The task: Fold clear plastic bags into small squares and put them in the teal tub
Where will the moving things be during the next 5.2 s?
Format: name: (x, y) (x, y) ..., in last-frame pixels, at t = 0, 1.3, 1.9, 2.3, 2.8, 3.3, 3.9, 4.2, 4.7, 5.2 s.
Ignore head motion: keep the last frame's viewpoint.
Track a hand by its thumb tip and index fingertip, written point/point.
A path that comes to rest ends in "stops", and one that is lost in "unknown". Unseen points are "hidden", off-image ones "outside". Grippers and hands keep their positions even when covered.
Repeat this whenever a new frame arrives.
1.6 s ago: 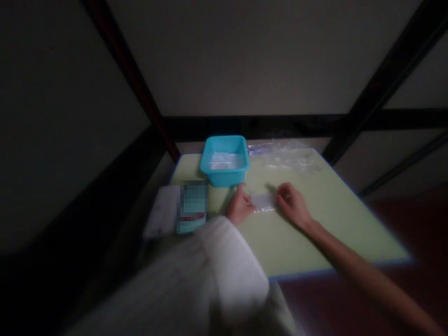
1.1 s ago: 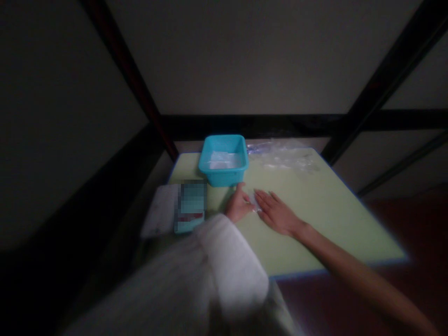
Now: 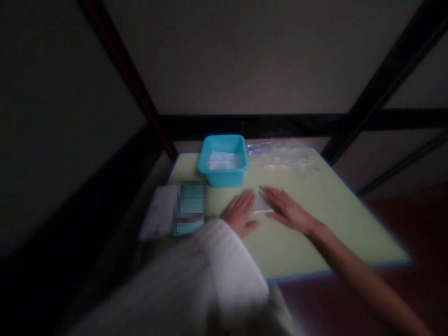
small folded clear plastic bag: (262, 203) (265, 212) (265, 207) (266, 200) (264, 198) (268, 194) (282, 167) (264, 159) (250, 156) (247, 165)
teal plastic tub: (223, 161) (223, 161) (223, 161) (223, 161) (223, 161) (223, 161) (238, 167) (244, 173) stops
left hand: (258, 223)/(256, 198) (256, 201)/(252, 207) (261, 206)/(257, 207) (259, 201)/(254, 202) (228, 200)/(235, 191) (218, 180)/(224, 172) (224, 196)/(231, 195) (228, 201)/(233, 202) stops
right hand: (269, 215)/(263, 198) (266, 206)/(270, 200) (271, 200)/(275, 188) (271, 196)/(277, 185) (270, 192)/(274, 184) (275, 187)/(280, 179) (291, 164)/(296, 150) (267, 155)/(272, 145) (254, 150)/(249, 147) (250, 168)/(247, 172)

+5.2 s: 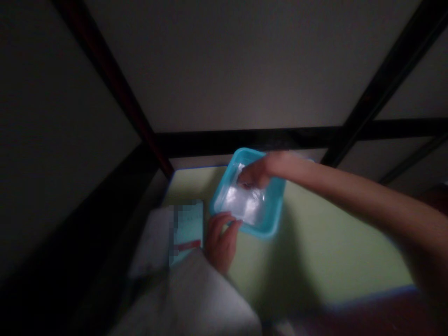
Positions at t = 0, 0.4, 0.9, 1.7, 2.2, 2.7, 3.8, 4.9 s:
small folded clear plastic bag: (251, 183) (249, 182) (248, 180) (249, 179) (248, 179) (249, 182) (249, 180) (225, 179)
teal plastic tub: (249, 192) (248, 192) (249, 191) (251, 193) (250, 193) (249, 193) (249, 194) (227, 184)
left hand: (235, 226)/(242, 224) (236, 226)/(244, 224) (236, 225)/(244, 225) (237, 226)/(245, 225) (237, 225)/(245, 225) (236, 225)/(244, 224) (236, 226)/(245, 223) (224, 209)/(228, 204)
right hand: (254, 186)/(251, 191) (256, 186)/(249, 192) (256, 189)/(255, 189) (260, 196)/(257, 192) (251, 191)/(256, 192) (251, 177)/(252, 184) (252, 195)/(259, 190) (294, 169)/(287, 169)

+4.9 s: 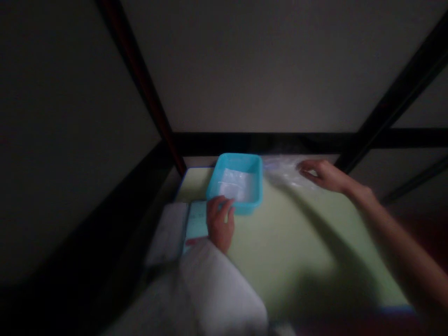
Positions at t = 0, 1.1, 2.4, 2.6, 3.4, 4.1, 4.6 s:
large clear plastic bag: (293, 174) (296, 178) (294, 175) (298, 175) (291, 202) (291, 208) (280, 216)
left hand: (232, 207)/(236, 202) (248, 215)/(254, 210) (250, 218)/(253, 207) (250, 218)/(255, 207) (246, 271)/(258, 276) (261, 249)/(267, 233) (257, 241)/(261, 232)
right hand: (302, 173)/(295, 173) (288, 197)/(286, 192) (300, 173)/(298, 170) (307, 168)/(303, 162) (318, 189)/(295, 188) (327, 181)/(304, 186) (316, 205)/(319, 206)

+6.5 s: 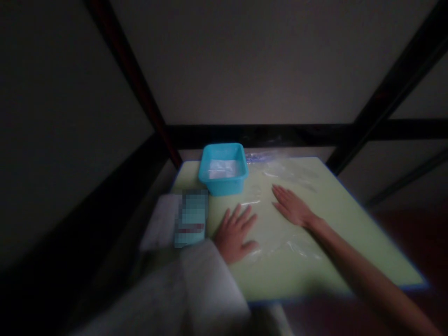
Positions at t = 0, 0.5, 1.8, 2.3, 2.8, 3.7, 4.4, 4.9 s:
left hand: (257, 246)/(258, 218) (256, 244)/(258, 217) (238, 218)/(237, 206) (235, 218)/(238, 207) (232, 216)/(238, 213) (233, 214)/(238, 210) (235, 213)/(241, 208) (232, 210)/(236, 204)
right hand: (275, 205)/(272, 189) (276, 199)/(272, 184) (258, 193)/(254, 189) (258, 198)/(256, 197) (257, 207)/(255, 203) (261, 199)/(262, 200) (262, 205)/(247, 199) (266, 206)/(258, 200)

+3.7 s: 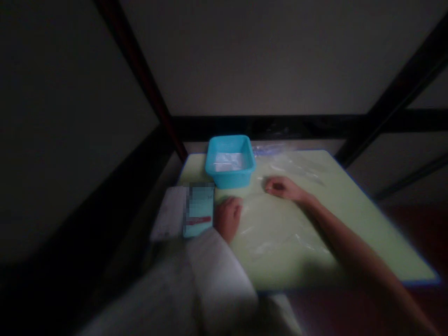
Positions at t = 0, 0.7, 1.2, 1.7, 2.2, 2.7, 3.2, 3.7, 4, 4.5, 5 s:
large clear plastic bag: (274, 219) (275, 220) (273, 222) (265, 185) (278, 205) (283, 216) (281, 213) (280, 214) (275, 218) stops
left hand: (239, 207)/(243, 203) (241, 206)/(247, 201) (239, 203)/(242, 197) (232, 203)/(234, 200) (251, 224)/(261, 224) (255, 227)/(264, 214) (261, 233)/(260, 201) (262, 235)/(259, 201) (260, 230)/(258, 203) (259, 233)/(257, 205) (260, 226)/(259, 202)
right hand: (267, 193)/(268, 194) (268, 199)/(253, 192) (272, 199)/(264, 194) (285, 167)/(282, 170) (311, 213)/(306, 215) (330, 198)/(320, 196) (284, 194)/(278, 186) (294, 180)/(286, 177) (269, 197)/(264, 184) (281, 190)/(279, 176) (272, 194)/(268, 179)

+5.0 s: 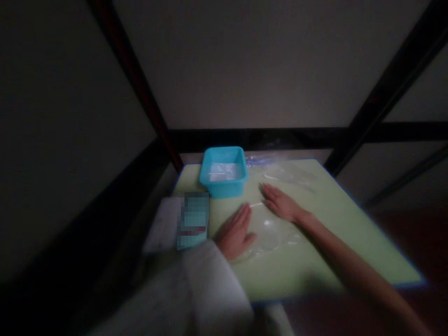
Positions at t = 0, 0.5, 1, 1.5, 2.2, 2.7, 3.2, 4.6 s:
left hand: (255, 235)/(253, 211) (253, 233)/(254, 213) (242, 268)/(246, 239) (240, 264)/(245, 242) (233, 249)/(239, 234) (236, 247)/(241, 236) (235, 250)/(237, 229) (245, 271)/(249, 241)
right hand: (266, 203)/(262, 188) (268, 211)/(261, 200) (278, 223)/(268, 210) (279, 221)/(271, 201) (276, 254)/(269, 243) (273, 265)/(267, 243) (276, 269)/(269, 247) (272, 280)/(265, 246)

